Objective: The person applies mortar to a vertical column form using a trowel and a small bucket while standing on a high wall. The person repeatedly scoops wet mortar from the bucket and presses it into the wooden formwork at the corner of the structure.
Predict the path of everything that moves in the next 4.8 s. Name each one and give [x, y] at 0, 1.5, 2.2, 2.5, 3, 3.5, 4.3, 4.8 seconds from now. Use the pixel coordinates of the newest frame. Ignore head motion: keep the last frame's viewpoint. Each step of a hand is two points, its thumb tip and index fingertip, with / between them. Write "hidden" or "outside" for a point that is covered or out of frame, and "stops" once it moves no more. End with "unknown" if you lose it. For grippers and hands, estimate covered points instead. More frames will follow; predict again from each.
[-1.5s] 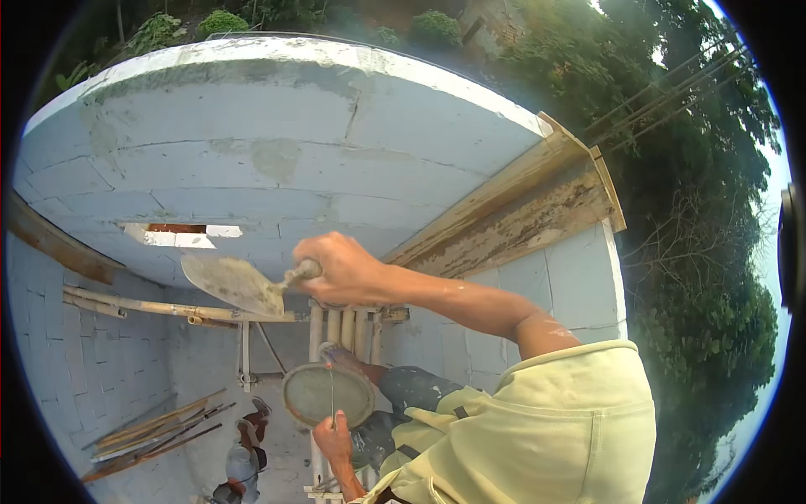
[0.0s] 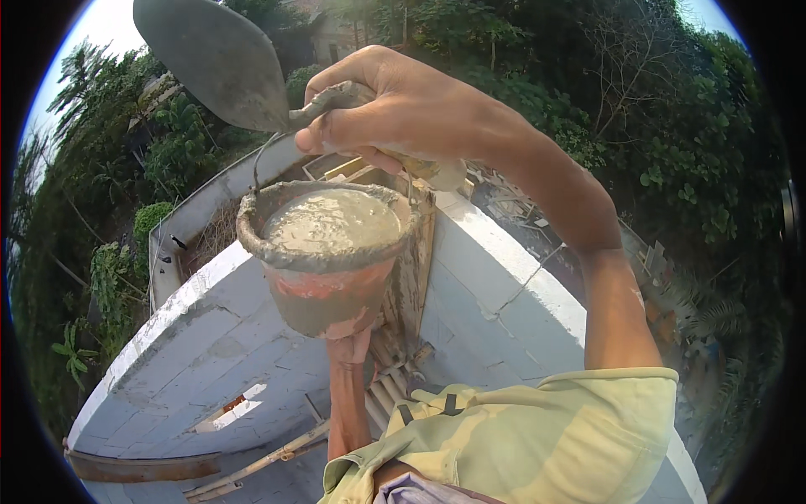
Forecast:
steel trowel with wooden handle: [227, 73] [425, 26] [455, 23] [452, 18] [439, 21] [445, 24] [429, 35] [378, 14]
mortar-caked orange bucket: [330, 256] [380, 131] [391, 128] [393, 124] [389, 125] [388, 126] [372, 133] [330, 183]
left hand: [339, 306]/[341, 281] [379, 189]/[363, 184] [373, 188]/[366, 180] [365, 183]/[366, 178] [361, 188]/[364, 176] [357, 190]/[366, 179] [341, 191]/[359, 185] [301, 261]/[323, 245]
right hand: [310, 150]/[322, 122] [416, 63]/[428, 60] [437, 59]/[451, 56] [437, 53]/[453, 52] [433, 57]/[445, 55] [436, 59]/[446, 57] [419, 62]/[434, 63] [363, 43]/[367, 63]

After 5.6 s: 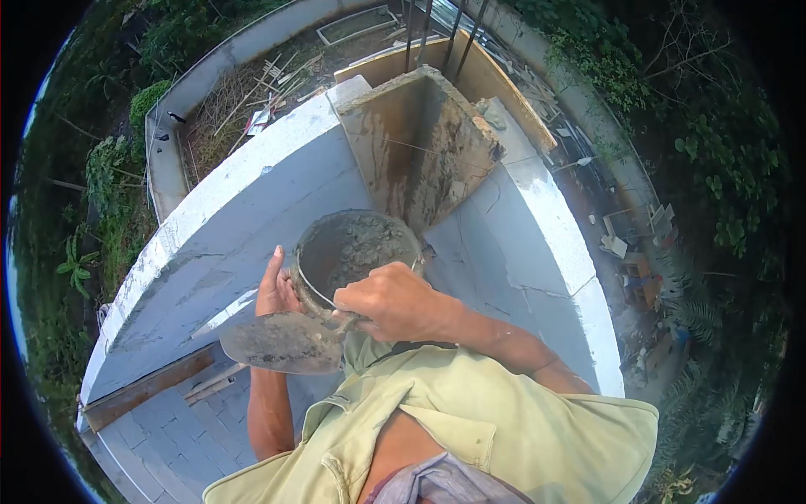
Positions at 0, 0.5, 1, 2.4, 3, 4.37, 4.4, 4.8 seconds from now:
steel trowel with wooden handle: [287, 343] [394, 266] [387, 252] [494, 47] [384, 264] [502, 73] [499, 67] [449, 154]
mortar-caked orange bucket: [358, 258] [355, 278] [366, 272] [365, 255] [395, 244] [388, 230] stops
left hand: [281, 247]/[314, 256] [333, 270]/[325, 271] [349, 256]/[338, 255] [320, 252]/[311, 255] [362, 238]/[353, 242] [334, 230]/[320, 233] stops
right hand: [352, 317]/[352, 304] [429, 297]/[437, 283] [406, 281]/[408, 270] [499, 135]/[517, 101] [432, 277]/[428, 264] [516, 181]/[512, 144] [513, 161]/[518, 125] [514, 235]/[514, 182]

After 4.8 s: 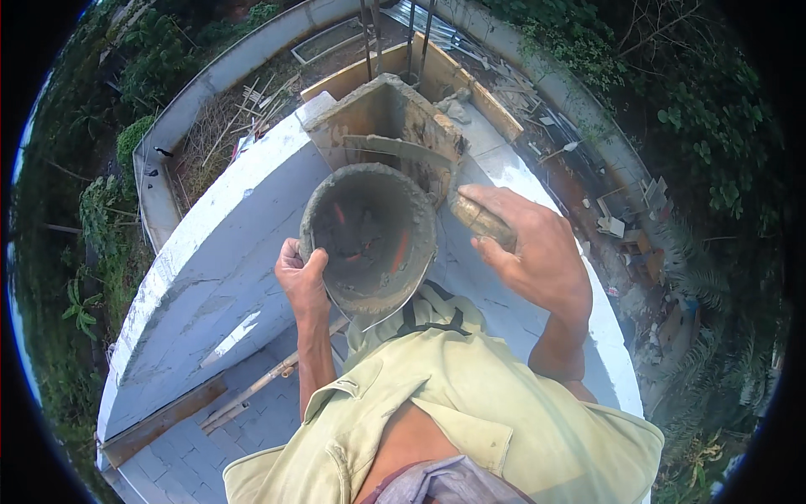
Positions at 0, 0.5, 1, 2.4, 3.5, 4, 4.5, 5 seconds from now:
steel trowel with wooden handle: [409, 154] [379, 231] [385, 250] [449, 43] [385, 291] [375, 239] [429, 13] [378, 225]
mortar-caked orange bucket: [369, 239] [390, 245] [390, 252] [360, 258] [387, 260] [359, 273] [375, 275] [417, 268]
left hand: [320, 245]/[308, 251] [348, 247]/[342, 249] [358, 254]/[349, 250] [314, 273]/[305, 282] [352, 271]/[338, 278] [295, 273]/[294, 294] [336, 244]/[320, 253] [382, 251]/[382, 241]
right hand: [484, 223]/[477, 171] [416, 267]/[403, 241] [425, 274]/[413, 255] [472, 132]/[483, 85] [430, 297]/[419, 293] [468, 270]/[427, 261] [420, 150]/[446, 114] [404, 310]/[417, 293]

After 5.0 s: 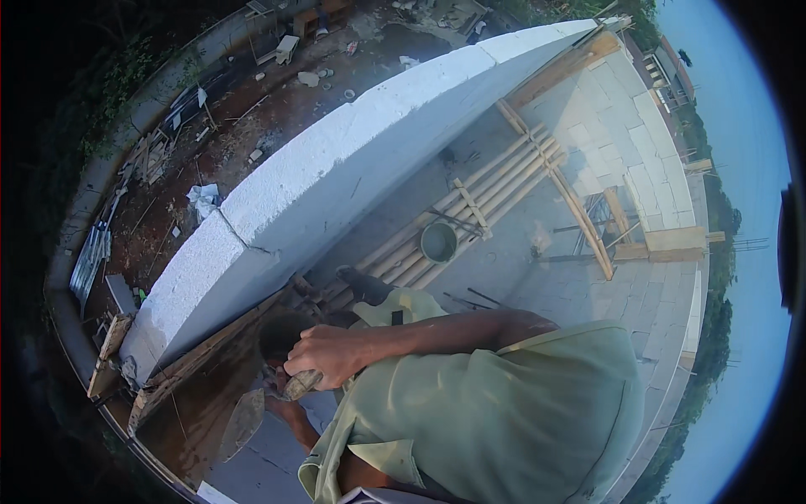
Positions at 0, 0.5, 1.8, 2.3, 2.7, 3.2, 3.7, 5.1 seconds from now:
steel trowel with wooden handle: [246, 421] [383, 296] [430, 259] [424, 268] [393, 275] [295, 377] hidden hidden
mortar-caked orange bucket: [287, 343] [305, 335] [344, 305] [328, 322] stops
bright orange bucket: hidden [317, 367] [317, 367] [322, 362] [317, 356] [347, 376] [359, 470] [141, 490]
left hand: [280, 369]/[272, 365] [322, 327]/[317, 333] [352, 307]/[346, 315] [350, 355]/[352, 358] [340, 339]/[344, 348] [357, 379]/[352, 381] [333, 373]/[320, 353] [199, 463]/[196, 430]
right hand: [322, 379]/[302, 370] [406, 291]/[402, 283] [468, 277]/[465, 272] [461, 286]/[461, 282] [427, 293]/[425, 288] [364, 371]/[364, 364] outside unknown

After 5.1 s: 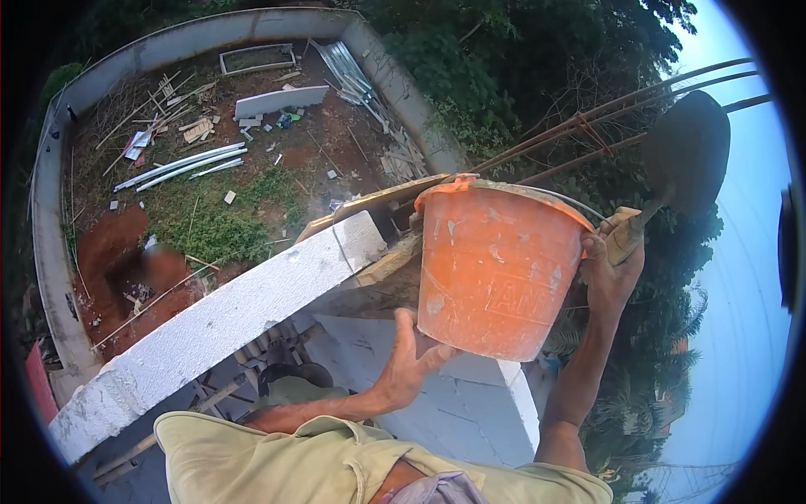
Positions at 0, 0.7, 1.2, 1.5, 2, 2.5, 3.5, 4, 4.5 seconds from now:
steel trowel with wooden handle: [684, 157] [705, 192] [711, 190] [706, 165] [710, 182] [709, 193] [655, 199] [683, 183] [684, 172]
bright orange bucket: [496, 267] [509, 261] [506, 261] [504, 248] [506, 251] [510, 257] [515, 260] [512, 258] [495, 252]
left hand: [450, 341]/[429, 323] [467, 314]/[477, 292] [462, 311]/[478, 290] [454, 301]/[476, 285] [453, 303]/[474, 289] [450, 315]/[466, 303] [460, 326]/[466, 318] [459, 321]/[467, 310] [446, 315]/[455, 300]
right hand: [582, 229]/[611, 213] [593, 207]/[610, 211] [586, 188]/[611, 184] [581, 178]/[607, 175] [586, 179]/[611, 177] [591, 180]/[616, 178] [603, 183]/[626, 180] [593, 172]/[611, 169] [576, 167]/[598, 164]

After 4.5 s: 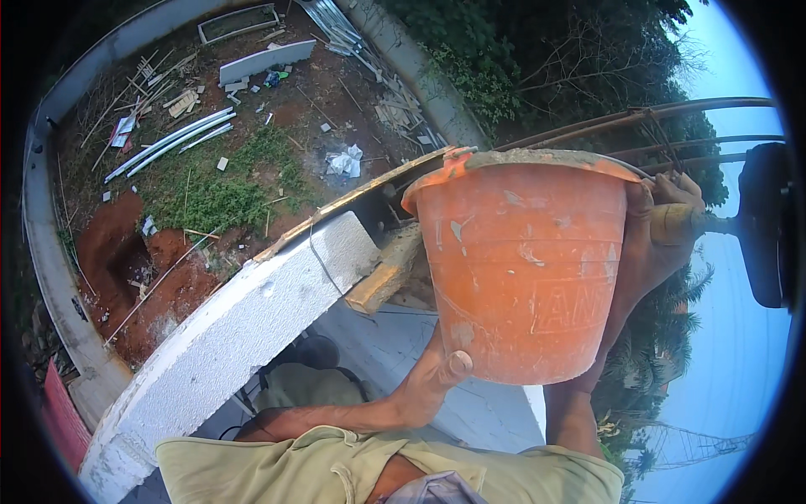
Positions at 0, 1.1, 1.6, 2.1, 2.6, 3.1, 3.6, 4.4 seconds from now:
steel trowel with wooden handle: [758, 227] [771, 267] [678, 389] [424, 407] [431, 396] [379, 383] [376, 377] [379, 399]
bright orange bucket: [523, 265] [516, 343] [416, 412] [424, 390] [360, 388] [373, 391] [389, 395] [352, 361]
left hand: [462, 356]/[470, 309] [391, 360]/[400, 276] [302, 374]/[295, 321] [353, 372]/[352, 374] [342, 381]/[333, 376] [355, 383]/[346, 378] [385, 391]/[382, 388] [308, 370]/[299, 359]
right hand: [637, 176]/[663, 178] [664, 336]/[672, 313] [567, 460]/[561, 444] [431, 439]/[439, 422] [434, 422]/[440, 408] [399, 396]/[402, 385] [396, 387]/[392, 382] [423, 422]/[404, 417]

